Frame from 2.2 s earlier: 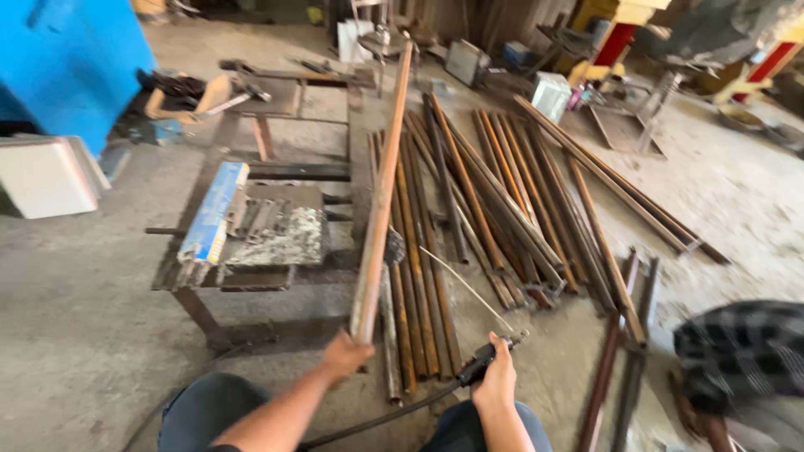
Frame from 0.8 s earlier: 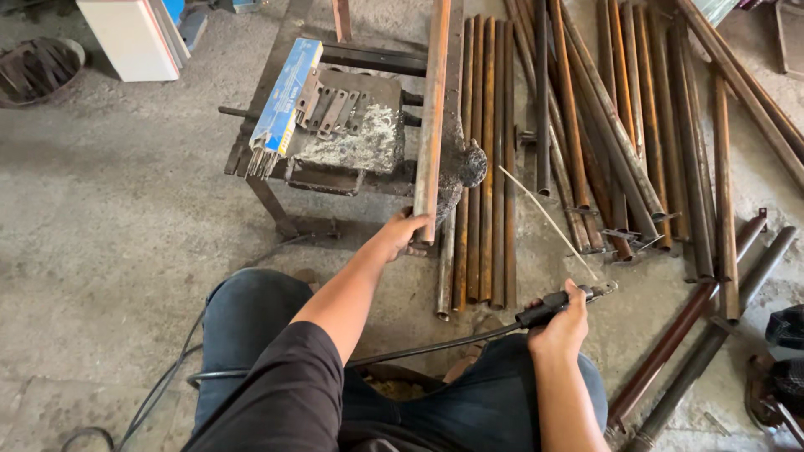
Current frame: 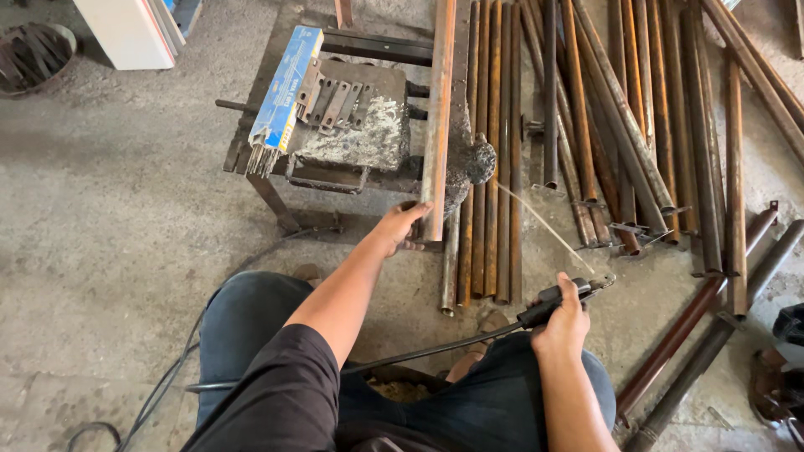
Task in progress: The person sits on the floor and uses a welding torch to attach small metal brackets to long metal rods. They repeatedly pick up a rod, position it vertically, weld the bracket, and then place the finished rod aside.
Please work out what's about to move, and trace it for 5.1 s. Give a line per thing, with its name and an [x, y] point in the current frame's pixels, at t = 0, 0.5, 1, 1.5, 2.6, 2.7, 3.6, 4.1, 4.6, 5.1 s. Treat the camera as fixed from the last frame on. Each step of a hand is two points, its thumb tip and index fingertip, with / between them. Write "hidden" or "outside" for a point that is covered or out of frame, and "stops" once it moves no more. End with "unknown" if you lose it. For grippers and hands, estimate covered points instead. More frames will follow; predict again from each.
long rusty metal pipe: [441, 78] [439, 74] [442, 71] [446, 73] [438, 96] stops
black welding electrode holder with rod: [555, 303] [556, 302] [564, 300] [568, 309] [560, 300] [556, 297] [556, 297] [553, 292] [552, 292] [600, 294]
small flat metal bracket: [335, 104] [335, 104] [335, 104] [335, 104] [325, 112] [325, 123] [335, 174] [336, 172] [413, 235] [436, 234]
left hand: [429, 207]/[423, 208] [437, 216]/[433, 214] [433, 207]/[430, 208] [423, 194]/[414, 203] [306, 120]/[301, 123] [303, 135]/[303, 136] [323, 182]/[315, 179] [322, 190]/[319, 185] [394, 237]/[394, 234] [410, 237]/[411, 233]
right hand: [563, 278]/[564, 285] [556, 276]/[556, 285] [563, 276]/[565, 282] [572, 283]/[571, 290] [560, 275]/[560, 284] [556, 276]/[556, 285] [557, 273]/[558, 281] [549, 269]/[557, 275] [556, 270]/[554, 276] [569, 284]/[594, 285]

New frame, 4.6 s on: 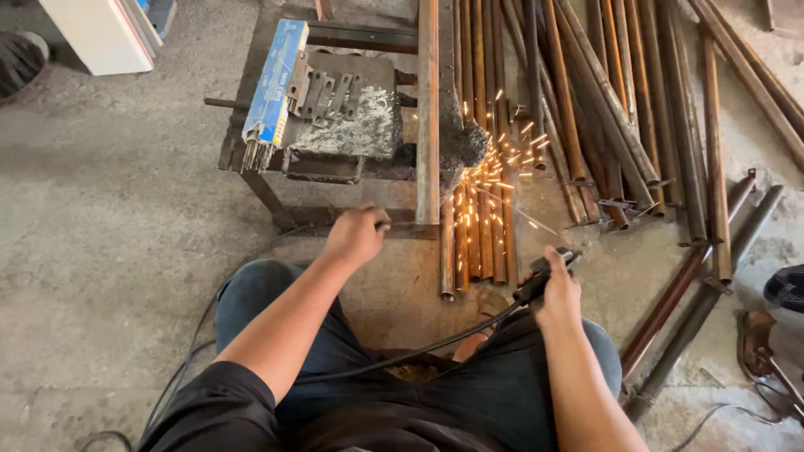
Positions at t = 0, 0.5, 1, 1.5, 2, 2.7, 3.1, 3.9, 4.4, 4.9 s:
black welding electrode holder with rod: [546, 274] [595, 275] [574, 340] [552, 345] [546, 338] [523, 338] [542, 327] [530, 310] [478, 372] [516, 367]
small flat metal bracket: [404, 225] [428, 222] [429, 225] [425, 222] stops
left hand: [386, 227]/[385, 225] [402, 226]/[403, 222] stops
right hand: [549, 252]/[548, 257] [564, 267]/[589, 266] [521, 354]/[588, 299] [507, 362]/[567, 306] [501, 354]/[558, 299] [485, 354]/[537, 300] [494, 348]/[543, 305] [484, 335]/[529, 286] [455, 389]/[488, 345] [477, 376]/[530, 330]

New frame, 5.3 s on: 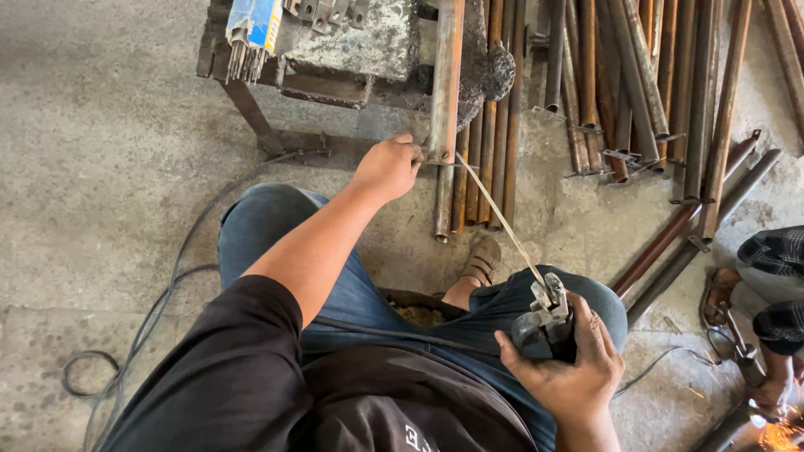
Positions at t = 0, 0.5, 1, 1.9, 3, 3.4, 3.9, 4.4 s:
black welding electrode holder with rod: [546, 324] [535, 319] [521, 328] [534, 329] [511, 343] [569, 333] [499, 336] [511, 343]
right hand: [503, 329]/[572, 289] [495, 323]/[555, 284] [489, 331]/[539, 292] [495, 335]/[556, 291] [479, 356]/[530, 312] [516, 338]/[577, 305] [467, 342]/[508, 306] [476, 346]/[519, 311]

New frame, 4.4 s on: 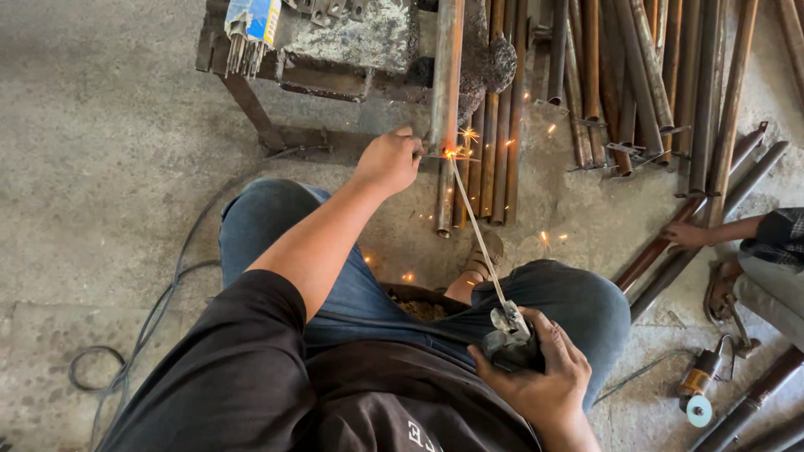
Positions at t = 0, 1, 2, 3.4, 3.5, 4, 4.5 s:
black welding electrode holder with rod: [513, 340] [511, 338] [519, 334] [634, 295] [647, 282] [660, 192] [615, 141]
small flat metal bracket: [446, 157] [447, 157] [448, 158] [454, 167] [454, 169] [459, 178] [464, 186]
left hand: [417, 160]/[417, 157] [418, 153]/[416, 157] [418, 160]/[417, 159] [424, 174]/[423, 160] [421, 179]/[419, 154] [424, 183]/[404, 174] [429, 194]/[398, 180]
right hand: [477, 343]/[522, 309] [472, 342]/[518, 308] [481, 343]/[539, 302] [572, 305]/[672, 275] [585, 294]/[681, 269] [603, 228]/[693, 153] [581, 193]/[639, 90]

